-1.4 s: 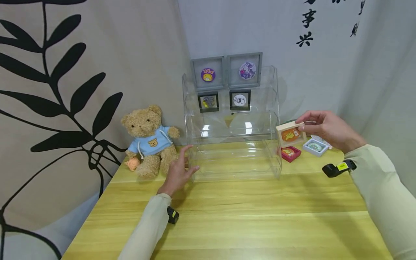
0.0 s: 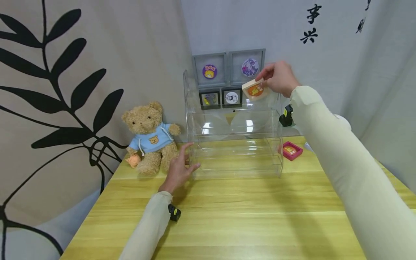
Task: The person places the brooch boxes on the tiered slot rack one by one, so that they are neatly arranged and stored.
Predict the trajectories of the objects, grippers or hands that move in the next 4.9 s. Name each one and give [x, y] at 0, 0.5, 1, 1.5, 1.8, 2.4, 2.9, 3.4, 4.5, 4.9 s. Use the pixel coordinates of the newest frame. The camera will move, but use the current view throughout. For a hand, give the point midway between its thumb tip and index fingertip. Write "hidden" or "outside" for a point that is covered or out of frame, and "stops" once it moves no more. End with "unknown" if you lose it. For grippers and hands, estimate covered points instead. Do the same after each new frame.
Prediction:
pink brooch box: [291, 151] [291, 151] [291, 151] [291, 151] [291, 150] [292, 148] [294, 141] [299, 134] [291, 119] [274, 120]
right hand: [255, 84] [257, 89] [272, 91] [301, 129] [291, 150] [290, 151] [296, 139] [302, 132] [293, 118] [276, 118]

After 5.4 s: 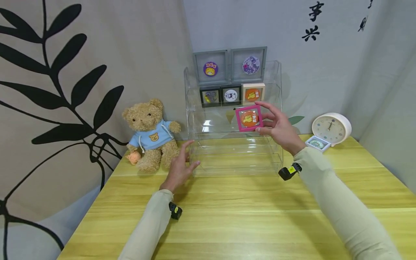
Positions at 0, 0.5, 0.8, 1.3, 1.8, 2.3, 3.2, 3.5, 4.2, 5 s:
pink brooch box: [249, 118] [232, 111] [225, 109] [217, 117] stops
pale blue brooch box with green badge: [317, 144] [317, 144] [317, 144] [317, 144] [317, 144] [317, 144] [314, 143] [316, 143] [311, 145] [307, 147]
right hand: [252, 115] [233, 109] [225, 108] [217, 115] [219, 117] [254, 120] [310, 140] [315, 144] [312, 151] [306, 149]

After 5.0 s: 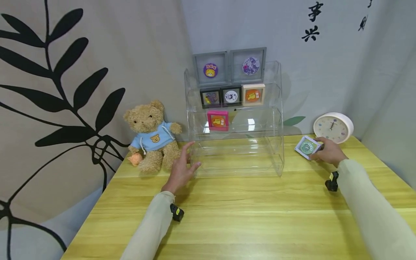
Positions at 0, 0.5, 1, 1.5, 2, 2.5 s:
pale blue brooch box with green badge: [307, 147] [301, 146] [302, 128] [278, 116] [251, 112] hidden
right hand: [308, 149] [302, 146] [303, 126] [280, 112] [252, 109] unknown

